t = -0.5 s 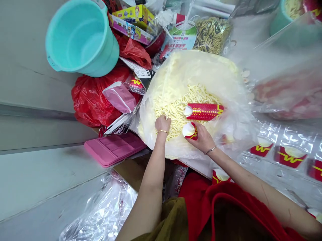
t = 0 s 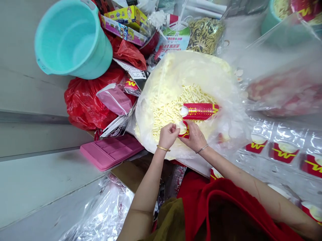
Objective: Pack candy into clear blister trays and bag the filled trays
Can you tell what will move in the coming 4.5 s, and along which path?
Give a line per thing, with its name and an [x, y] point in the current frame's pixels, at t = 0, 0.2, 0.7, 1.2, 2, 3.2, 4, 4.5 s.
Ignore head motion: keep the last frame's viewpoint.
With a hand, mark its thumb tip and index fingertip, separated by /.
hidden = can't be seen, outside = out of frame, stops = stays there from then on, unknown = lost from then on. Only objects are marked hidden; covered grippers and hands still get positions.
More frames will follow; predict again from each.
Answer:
red paper fry carton: [184, 130] [186, 130] [188, 130] [188, 128] [189, 130] [195, 136] [285, 181] outside
handful of pale yellow candy fries: hidden hidden hidden [165, 117] [182, 129] [192, 133] hidden hidden
left hand: [180, 129]/[176, 132] [184, 131]/[183, 135] [170, 110]/[166, 113] [168, 115]/[163, 120] [185, 129]/[180, 133] [193, 143]/[191, 134] [284, 194]/[289, 185] outside
right hand: [180, 136]/[183, 122] [183, 136]/[185, 123] [186, 136]/[190, 122] [184, 134]/[189, 120] [184, 137]/[190, 121] [191, 141]/[195, 127] [279, 186]/[289, 173] outside

